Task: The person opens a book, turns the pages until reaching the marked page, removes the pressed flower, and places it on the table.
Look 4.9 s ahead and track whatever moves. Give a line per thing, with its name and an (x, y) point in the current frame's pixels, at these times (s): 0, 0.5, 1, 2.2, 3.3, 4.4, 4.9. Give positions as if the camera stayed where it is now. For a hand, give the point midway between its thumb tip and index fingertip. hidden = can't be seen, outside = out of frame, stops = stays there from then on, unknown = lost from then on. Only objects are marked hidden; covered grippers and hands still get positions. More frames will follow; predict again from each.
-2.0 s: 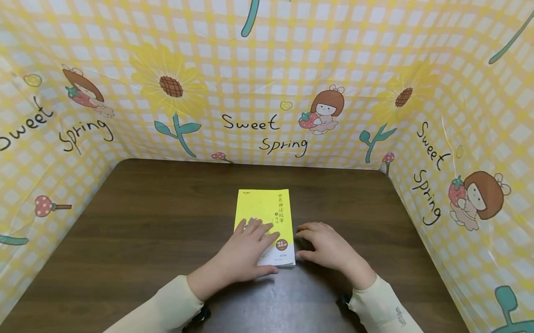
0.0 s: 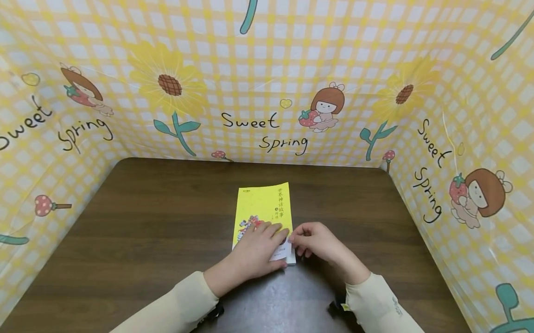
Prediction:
yellow paperback book: (263, 225) (262, 224) (262, 224) (247, 224) stops
left hand: (279, 246) (273, 239) (263, 227) (218, 233) (220, 237) (228, 239) (231, 239)
right hand: (281, 239) (273, 233) (274, 230) (279, 234) (277, 238) (276, 246) (273, 251)

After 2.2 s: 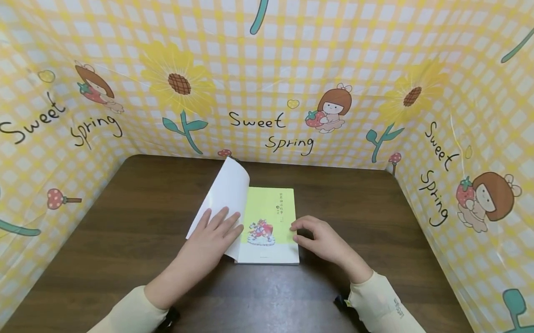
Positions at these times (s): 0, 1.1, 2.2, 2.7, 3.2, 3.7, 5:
left hand: (224, 231) (225, 235) (233, 237) (236, 237) (240, 240) (245, 244) (247, 248)
right hand: (283, 233) (282, 237) (281, 245) (277, 249) (276, 249) (280, 251) (279, 236)

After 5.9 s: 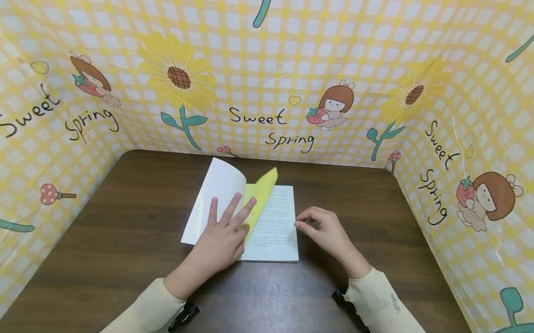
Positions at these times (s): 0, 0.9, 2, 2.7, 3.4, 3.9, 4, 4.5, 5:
left hand: (235, 235) (222, 234) (231, 233) (236, 244) stops
right hand: (286, 223) (284, 228) (280, 236) (275, 251) (274, 253) (274, 254) (274, 254) (274, 252) (281, 247)

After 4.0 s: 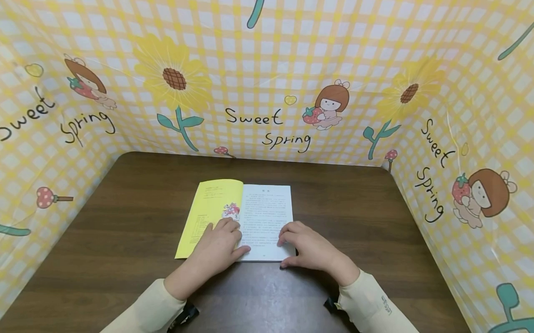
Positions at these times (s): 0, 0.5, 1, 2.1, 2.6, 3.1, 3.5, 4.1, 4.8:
left hand: (235, 245) (235, 245) (236, 247) (238, 254) (241, 228) (236, 230) (230, 234) stops
right hand: (272, 254) (272, 253) (278, 248) (279, 236) (283, 227) (283, 227) (283, 228) (280, 234) (274, 246)

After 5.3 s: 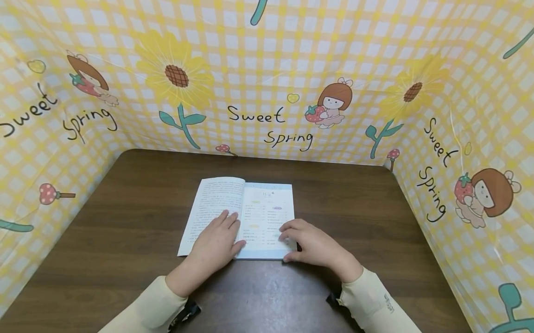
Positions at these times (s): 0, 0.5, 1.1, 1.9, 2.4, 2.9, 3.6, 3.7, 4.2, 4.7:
left hand: (233, 231) (233, 231) (233, 231) (238, 233) (241, 243) (240, 239) (248, 231) (245, 231) (240, 229) (236, 233)
right hand: (273, 249) (273, 250) (274, 247) (280, 241) (278, 234) (281, 230) (285, 221) (285, 222) (282, 225) (278, 233)

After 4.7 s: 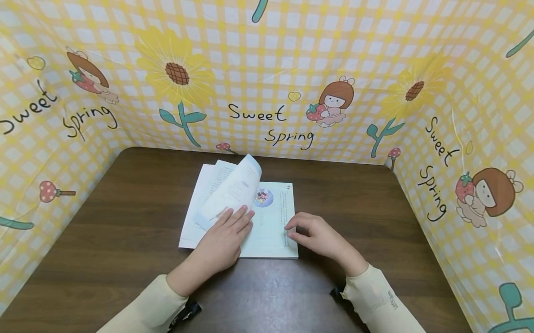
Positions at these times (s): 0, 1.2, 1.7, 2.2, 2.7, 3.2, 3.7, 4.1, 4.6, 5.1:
right hand: (278, 232) (273, 242) (273, 244) (272, 247) (272, 248) (274, 245) (281, 246) (280, 239) (279, 233) (279, 229)

